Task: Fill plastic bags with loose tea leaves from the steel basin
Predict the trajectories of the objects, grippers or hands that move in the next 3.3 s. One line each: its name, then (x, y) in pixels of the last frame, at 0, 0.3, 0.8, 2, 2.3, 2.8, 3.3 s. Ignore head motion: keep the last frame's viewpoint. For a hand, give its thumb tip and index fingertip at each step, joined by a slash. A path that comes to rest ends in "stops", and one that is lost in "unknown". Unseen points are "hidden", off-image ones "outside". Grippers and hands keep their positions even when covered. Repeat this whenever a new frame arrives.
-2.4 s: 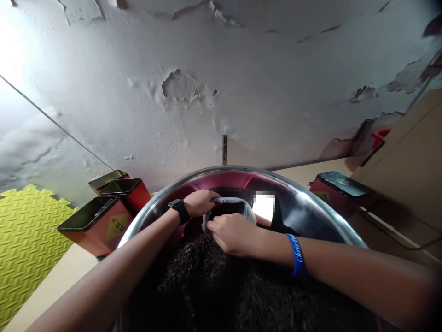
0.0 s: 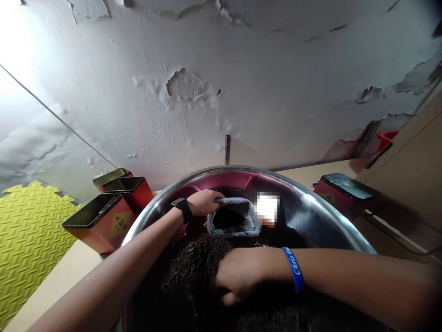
right hand: (228, 306)/(221, 294) (227, 294)/(225, 291) (218, 285)/(223, 280) unknown

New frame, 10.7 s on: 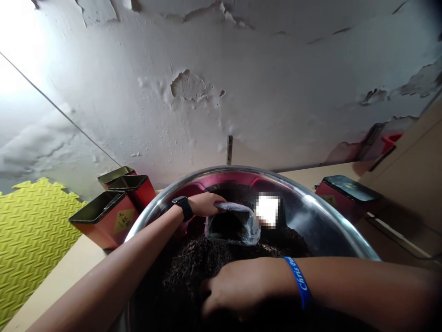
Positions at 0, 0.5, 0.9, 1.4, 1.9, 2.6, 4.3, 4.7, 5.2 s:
right hand: (237, 320)/(204, 318) (218, 313)/(211, 301) (212, 245)/(215, 240) (213, 252)/(211, 244) outside (218, 240)/(220, 236) (226, 318)/(215, 279) (212, 327)/(218, 308) (217, 241)/(218, 236)

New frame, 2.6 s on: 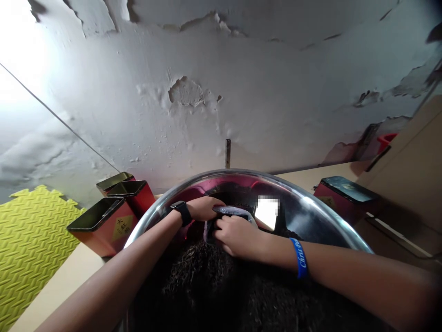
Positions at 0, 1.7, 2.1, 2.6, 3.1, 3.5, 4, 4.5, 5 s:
right hand: (217, 244)/(219, 240) (226, 324)/(214, 285) outside/(218, 315) (216, 245)/(217, 240) outside/(235, 309) (224, 327)/(228, 315) (213, 242)/(220, 240) (221, 321)/(218, 300) outside

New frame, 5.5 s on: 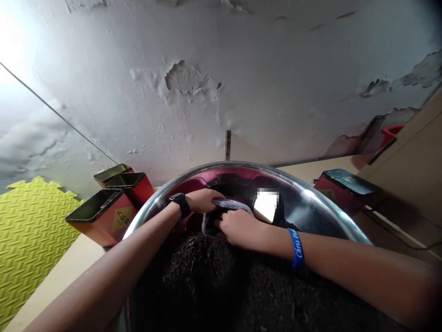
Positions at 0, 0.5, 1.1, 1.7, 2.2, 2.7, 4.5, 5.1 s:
right hand: (220, 233)/(220, 226) (218, 245)/(223, 237) (215, 253)/(222, 245) (215, 243)/(219, 233) (221, 246)/(221, 233) (219, 247)/(222, 237) unknown

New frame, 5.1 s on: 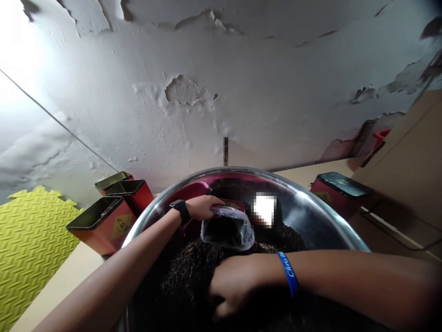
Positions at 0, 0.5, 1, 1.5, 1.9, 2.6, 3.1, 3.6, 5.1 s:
right hand: (219, 324)/(218, 309) (214, 250)/(217, 245) (208, 276)/(209, 265) (212, 315)/(218, 281) (215, 319)/(219, 292) (211, 331)/(207, 292) (225, 307)/(212, 301) (205, 247)/(208, 242) outside/(205, 324)

